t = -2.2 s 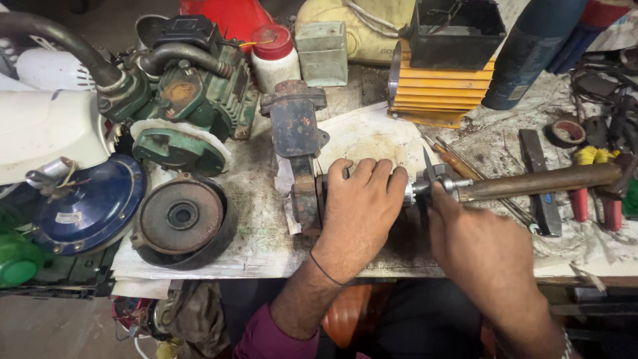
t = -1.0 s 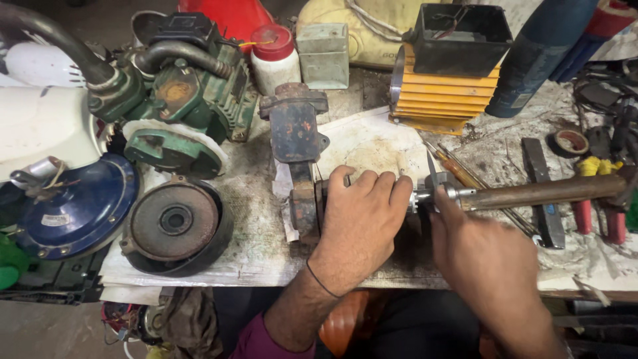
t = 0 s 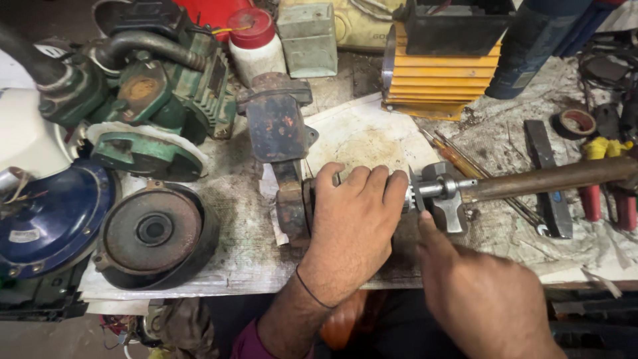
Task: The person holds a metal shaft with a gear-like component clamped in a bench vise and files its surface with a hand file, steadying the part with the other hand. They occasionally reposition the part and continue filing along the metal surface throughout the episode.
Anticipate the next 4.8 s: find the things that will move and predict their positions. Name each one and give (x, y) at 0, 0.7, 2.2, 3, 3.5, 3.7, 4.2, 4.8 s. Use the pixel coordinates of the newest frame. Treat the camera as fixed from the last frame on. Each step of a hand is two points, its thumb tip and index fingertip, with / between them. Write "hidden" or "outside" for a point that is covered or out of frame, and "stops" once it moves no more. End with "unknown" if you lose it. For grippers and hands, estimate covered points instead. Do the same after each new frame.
flat hand file with black and yellow handle: (418, 197) (420, 175) (426, 168) (423, 182) (432, 172) (469, 157) (467, 181) (431, 180)
left hand: (385, 214)/(396, 178) (388, 210)/(393, 184) (383, 204)/(396, 174) (381, 204)/(398, 169) (388, 195)/(401, 165) (387, 196)/(403, 164) (379, 201)/(398, 167) (393, 207)/(401, 166)
right hand: (424, 246)/(429, 210) (431, 233)/(433, 204) (431, 221)/(435, 193) (434, 227)/(433, 196) (437, 207)/(441, 180) (492, 209)/(488, 161) (499, 216)/(476, 176) (432, 219)/(433, 191)

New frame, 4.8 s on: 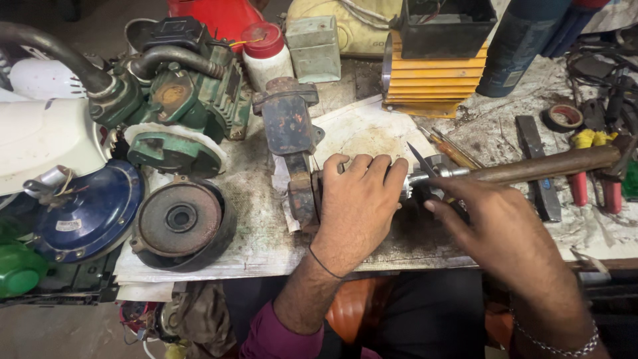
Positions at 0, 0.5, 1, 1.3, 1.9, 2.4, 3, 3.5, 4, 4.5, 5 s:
flat hand file with black and yellow handle: (431, 174) (425, 168) (422, 166) (420, 164) (414, 170) (423, 179) (432, 182) (434, 178) (423, 175) (424, 191) (423, 186)
right hand: (432, 210)/(433, 184) (439, 207)/(436, 182) (439, 209)/(439, 190) (436, 204)/(435, 183) (432, 214)/(431, 192) (439, 218)/(439, 196) (448, 223)/(450, 200) (453, 223)/(454, 199) (442, 223)/(442, 198) (439, 234)/(438, 205) (441, 230)/(441, 203)

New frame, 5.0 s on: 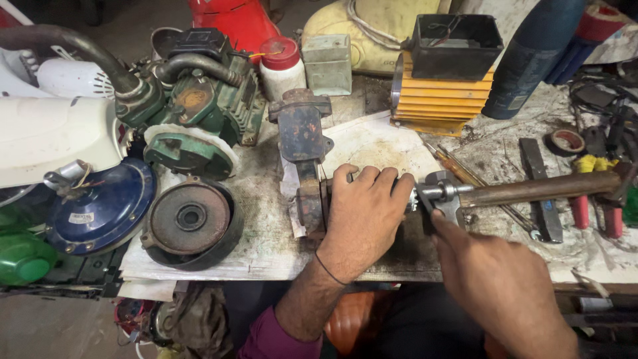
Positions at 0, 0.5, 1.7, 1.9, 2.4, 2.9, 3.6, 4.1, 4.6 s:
flat hand file with black and yellow handle: (427, 201) (425, 197) (434, 199) (434, 196) (440, 204) (443, 200) (440, 201) (426, 186) (429, 201)
right hand: (443, 246)/(444, 219) (438, 240)/(440, 215) (454, 245)/(454, 221) (459, 243)/(454, 216) (453, 240)/(463, 220) (452, 235)/(457, 214) (451, 231)/(459, 220) (443, 222)/(446, 209) (437, 226)/(439, 211)

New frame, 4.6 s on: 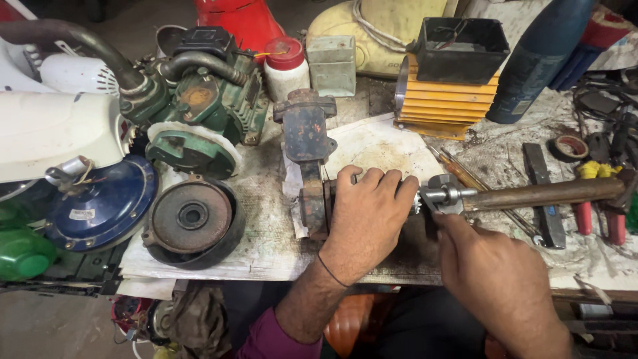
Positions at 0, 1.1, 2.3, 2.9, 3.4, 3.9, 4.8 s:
flat hand file with black and yellow handle: (431, 204) (425, 189) (437, 194) (431, 199) (434, 204) (429, 191) (428, 191)
right hand: (438, 229)/(440, 214) (433, 229)/(442, 214) (430, 233)/(454, 217) (424, 235)/(444, 215) (424, 239)/(446, 216) (425, 230)/(445, 213) (421, 225)/(444, 209)

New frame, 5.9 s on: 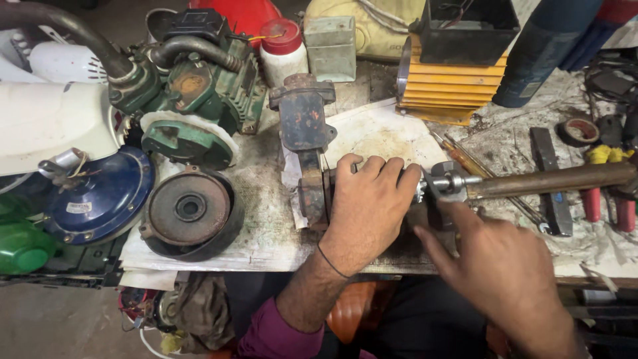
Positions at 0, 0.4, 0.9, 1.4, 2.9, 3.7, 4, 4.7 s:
right hand: (421, 228)/(444, 202) (422, 226)/(442, 202) (421, 230)/(442, 203) (430, 217)/(451, 202) (421, 222)/(446, 203) (424, 227)/(442, 207) (439, 227)/(444, 211) (441, 223)/(446, 208)

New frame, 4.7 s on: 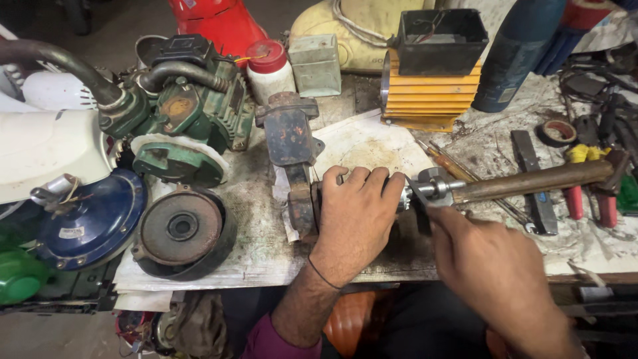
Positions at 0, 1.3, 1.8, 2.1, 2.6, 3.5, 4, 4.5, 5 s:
flat hand file with black and yellow handle: (420, 195) (422, 184) (433, 187) (410, 190) (559, 162) (472, 164) (472, 164) (472, 164) hidden
thin dark file with black handle: hidden outside outside outside outside outside outside (465, 167) (450, 163)
left hand: (386, 206)/(396, 178) (381, 221)/(384, 179) (378, 221)/(382, 177) (375, 221)/(381, 176) (380, 220)/(383, 177) (380, 221)/(383, 179) (383, 221)/(385, 177) (385, 221)/(388, 178) (389, 221)/(393, 178)
right hand: (434, 228)/(438, 213) (424, 222)/(424, 209) (422, 229)/(427, 220) (412, 234)/(407, 219) (545, 176)/(557, 159) outside outside (481, 180)/(478, 164) (465, 181)/(474, 177)

